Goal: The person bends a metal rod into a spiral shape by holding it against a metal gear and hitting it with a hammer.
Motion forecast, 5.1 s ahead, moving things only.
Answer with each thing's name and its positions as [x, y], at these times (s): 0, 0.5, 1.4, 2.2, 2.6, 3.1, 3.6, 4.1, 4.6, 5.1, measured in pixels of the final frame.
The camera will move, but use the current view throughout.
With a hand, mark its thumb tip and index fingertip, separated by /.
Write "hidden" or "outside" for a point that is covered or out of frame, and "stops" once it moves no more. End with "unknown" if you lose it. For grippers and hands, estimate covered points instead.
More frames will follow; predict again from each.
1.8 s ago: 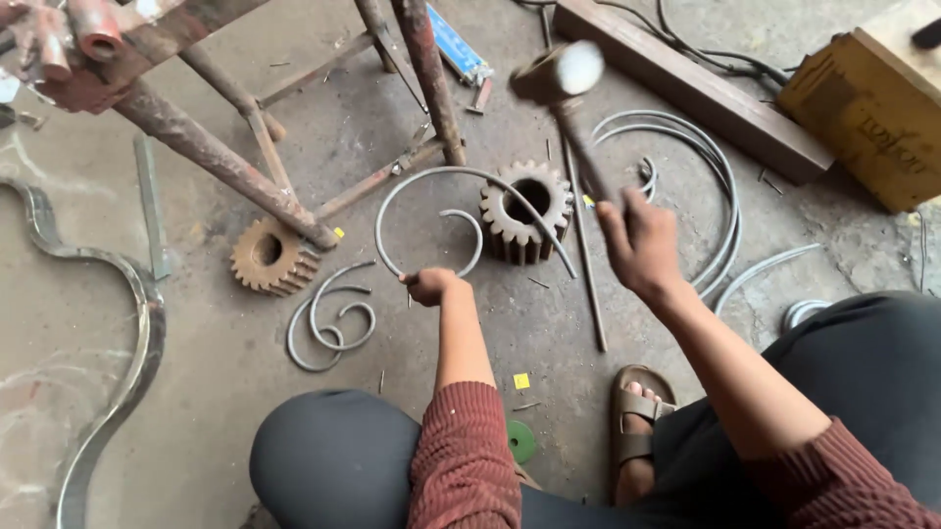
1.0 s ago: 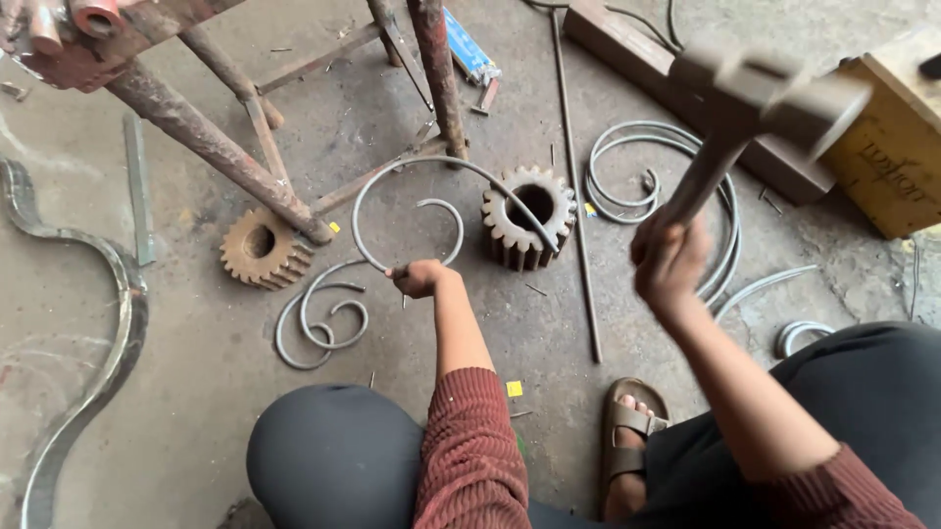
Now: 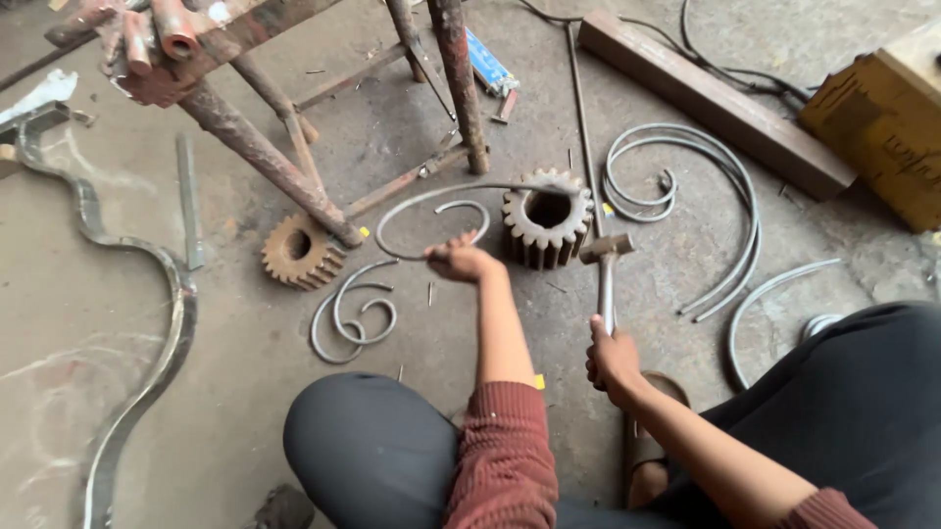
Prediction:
metal-handled hammer: [606, 276] [590, 305] [563, 358] [563, 358] [563, 358] [563, 358] [563, 358] [563, 358] [554, 344] [738, 103]
spiral metal rod being shaped: [451, 217] [502, 243] [501, 241] [522, 248] [545, 270] [541, 246] [525, 241] [488, 243] [482, 250] [483, 239]
left hand: [432, 245]/[431, 243] [545, 250]/[546, 245] [552, 247]/[552, 241] [589, 256]/[583, 250] [614, 303]/[602, 280] [471, 249]/[458, 259] [424, 263]/[454, 287] [446, 292]/[477, 301] [437, 297]/[467, 296] [435, 287]/[469, 287]
right hand: [595, 320]/[594, 342] [544, 366]/[562, 380] [555, 326]/[563, 327] [603, 237]/[582, 253] [599, 249]/[587, 251] [582, 262]/[572, 249] [645, 137]/[634, 138] [556, 374]/[565, 325] [566, 362]/[580, 368] [712, 205]/[676, 190]

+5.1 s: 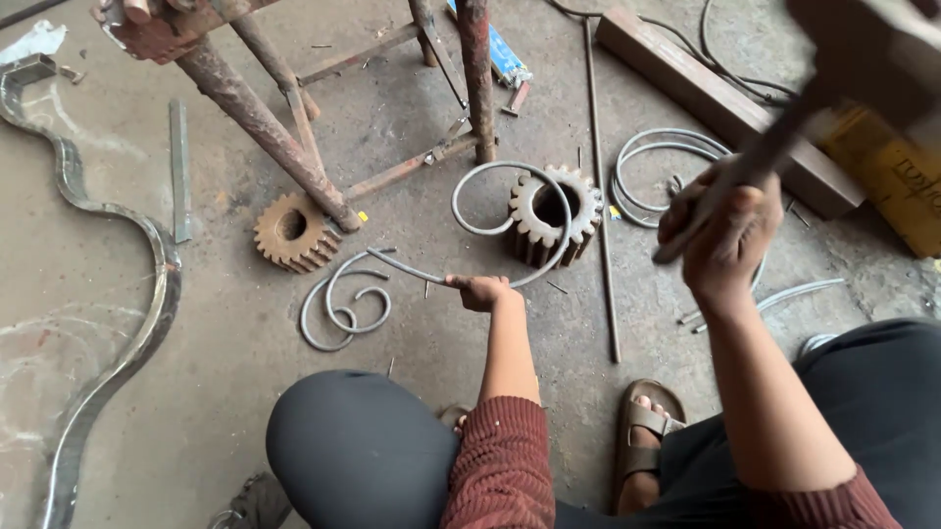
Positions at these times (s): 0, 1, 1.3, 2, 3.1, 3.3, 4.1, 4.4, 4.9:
metal-handled hammer: [816, 96] [595, 187] [743, 89] [601, 276] [575, 318] [575, 319] [569, 319] [626, 275] [854, 110]
spiral metal rod being shaped: [496, 235] [496, 234] [499, 247] [515, 204] [530, 198] [525, 199] [510, 212] [509, 238] [506, 246]
left hand: [444, 280]/[478, 283] [441, 285]/[470, 283] [443, 295]/[479, 293] [496, 222]/[512, 225] [522, 213]/[510, 199] [513, 212]/[507, 201] [466, 226]/[481, 219] [438, 271]/[463, 281] [437, 276]/[457, 284]
right hand: [747, 208]/[707, 193] [602, 238]/[613, 261] [707, 178]/[681, 193] [584, 297]/[585, 330] [563, 335]/[574, 362] [562, 336]/[572, 363] [557, 333]/[566, 359] [599, 288]/[597, 311] [748, 164]/[752, 155]

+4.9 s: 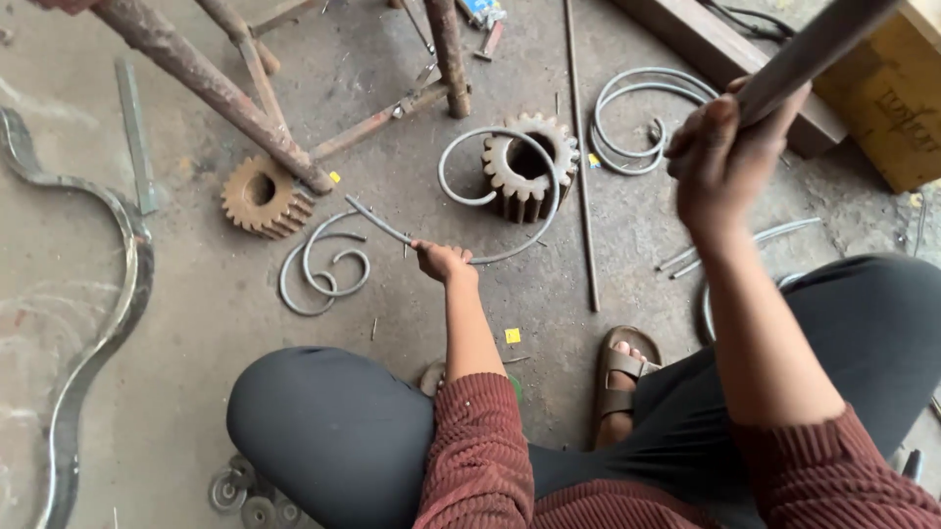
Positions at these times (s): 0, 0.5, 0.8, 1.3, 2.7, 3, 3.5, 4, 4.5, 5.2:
metal-handled hammer: [823, 41] [581, 47] [575, 118] [594, 70] [530, 289] stops
spiral metal rod being shaped: [482, 206] [476, 208] [484, 214] [487, 217] [506, 163] [509, 164] stops
left hand: [411, 241]/[434, 248] [408, 244]/[425, 244] [409, 248]/[428, 253] [408, 245]/[423, 245] [481, 177]/[474, 169] [483, 183]/[475, 179] [488, 181]/[481, 178] [488, 182]/[482, 179] [487, 178]/[478, 171] [484, 181]/[484, 180]
right hand: [721, 107]/[728, 95] [600, 160]/[617, 158] [583, 188]/[599, 182] [586, 166]/[601, 165] [530, 307]/[543, 322] [533, 307]/[545, 322] [533, 305]/[545, 323] [532, 307]/[543, 324] [531, 307]/[542, 327] [534, 311]/[547, 332]

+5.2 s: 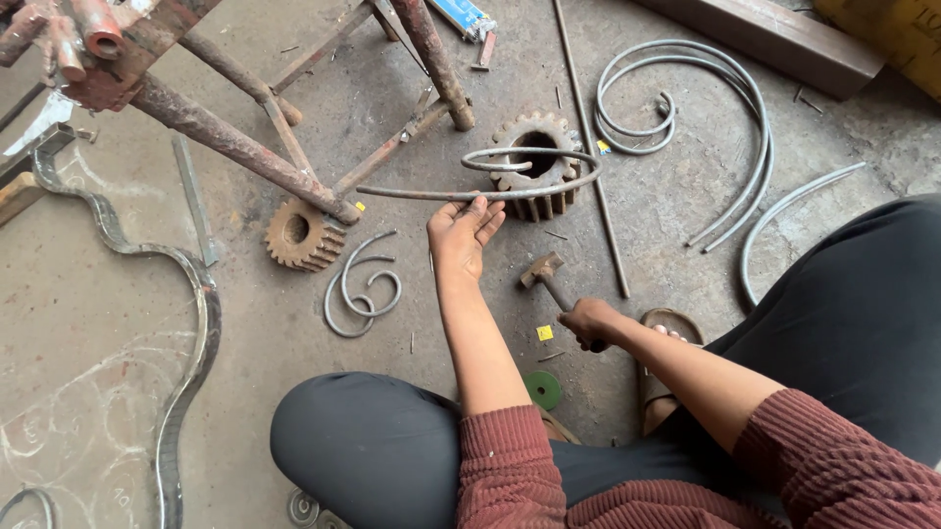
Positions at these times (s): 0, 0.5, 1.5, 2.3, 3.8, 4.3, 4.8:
metal-handled hammer: [554, 291] [555, 292] [552, 293] [556, 294] [562, 301] [569, 309] [561, 302]
spiral metal rod being shaped: [509, 175] [509, 177] [503, 174] [502, 175] [522, 106] [573, 150] [557, 195]
left hand: [480, 197]/[481, 196] [481, 198]/[484, 198] [472, 194]/[474, 190] [485, 193]/[465, 181] [538, 122]/[522, 100] [618, 184]/[600, 185] [555, 242]/[541, 231]
right hand: [560, 314]/[577, 334] [562, 314]/[577, 335] [563, 316]/[579, 334] [565, 317]/[581, 336] [575, 325]/[593, 338] stops

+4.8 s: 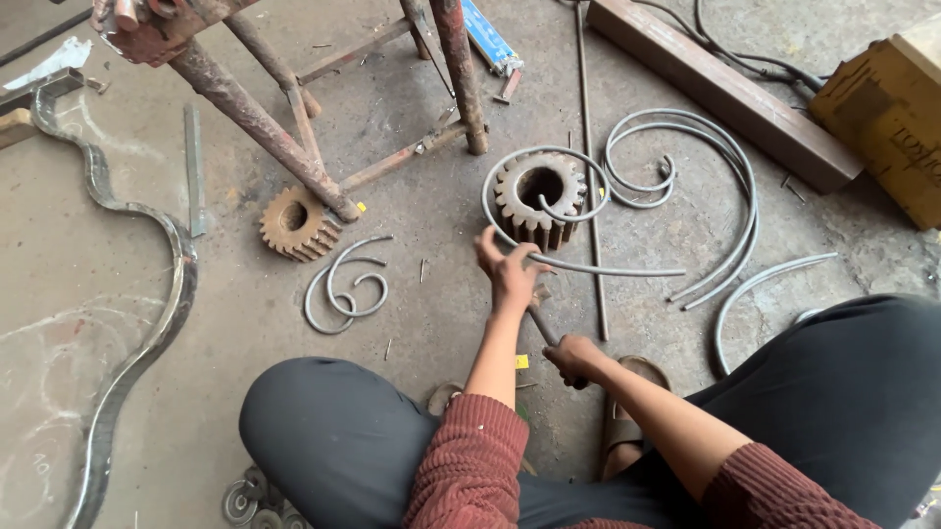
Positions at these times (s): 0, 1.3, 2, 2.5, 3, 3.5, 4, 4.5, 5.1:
metal-handled hammer: [541, 325] [587, 375] [636, 276] [621, 285] [626, 235] [618, 97] [541, 195] [670, 61] [709, 55]
spiral metal rod being shaped: [556, 220] [524, 214] [527, 202] [498, 183] [520, 193] [521, 196] [523, 192] [527, 192] [527, 184]
left hand: [547, 264]/[535, 252] [459, 198]/[468, 222] [472, 167]/[477, 187] [436, 179]/[447, 199] [451, 194]/[467, 204] [465, 218]/[475, 236] [467, 214]/[481, 231] stops
right hand: [546, 348]/[562, 370] [584, 390]/[591, 398] [625, 309]/[630, 318] [616, 315]/[615, 322] [612, 287]/[612, 301] [605, 198]/[605, 200] [556, 229]/[577, 229] [665, 73]/[646, 58] [662, 110]/[664, 110]

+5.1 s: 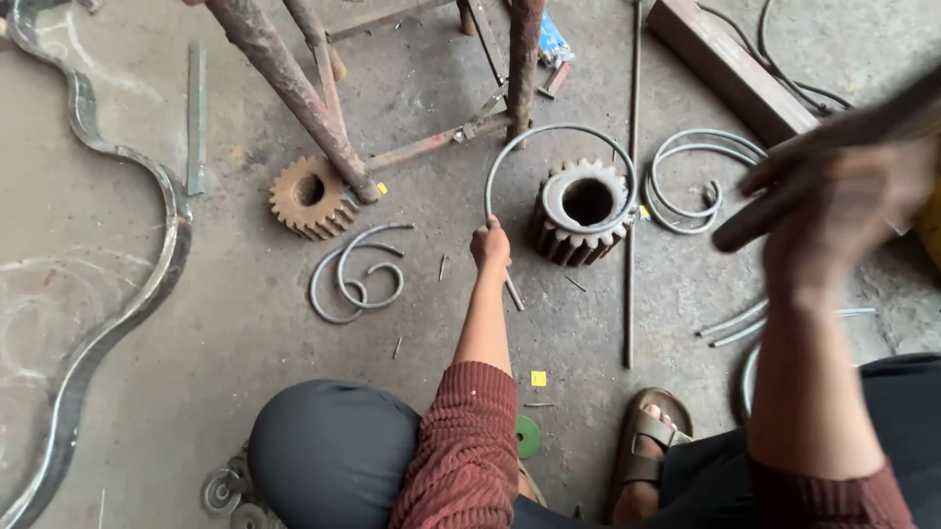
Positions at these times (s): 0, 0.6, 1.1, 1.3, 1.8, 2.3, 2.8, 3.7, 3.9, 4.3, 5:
metal-handled hammer: [882, 125] [633, 138] [606, 262] [694, 158] [620, 232] outside outside [595, 324] [554, 335] [559, 329] [561, 328]
spiral metal rod being shaped: [556, 194] [549, 186] [560, 202] [549, 188] [542, 194] [536, 195] [530, 205] [585, 200] [591, 209] [599, 203] [599, 202]
left hand: [489, 216]/[502, 234] [487, 213]/[499, 231] [491, 219]/[503, 237] [481, 222]/[493, 242] [477, 220]/[490, 240] [471, 224]/[481, 240] [467, 234]/[477, 250] [558, 217]/[570, 224] [576, 224]/[585, 229] [585, 218]/[588, 215] [498, 207]/[570, 219]
right hand: [806, 175]/[796, 172] [631, 215]/[652, 231] [606, 296]/[623, 302] [682, 243]/[686, 267] [644, 244]/[650, 256] [882, 162]/[853, 157] [884, 175]/[841, 184] [584, 334]/[584, 349] [553, 348]/[562, 372] [565, 346]/[573, 366] [568, 346]/[574, 366]

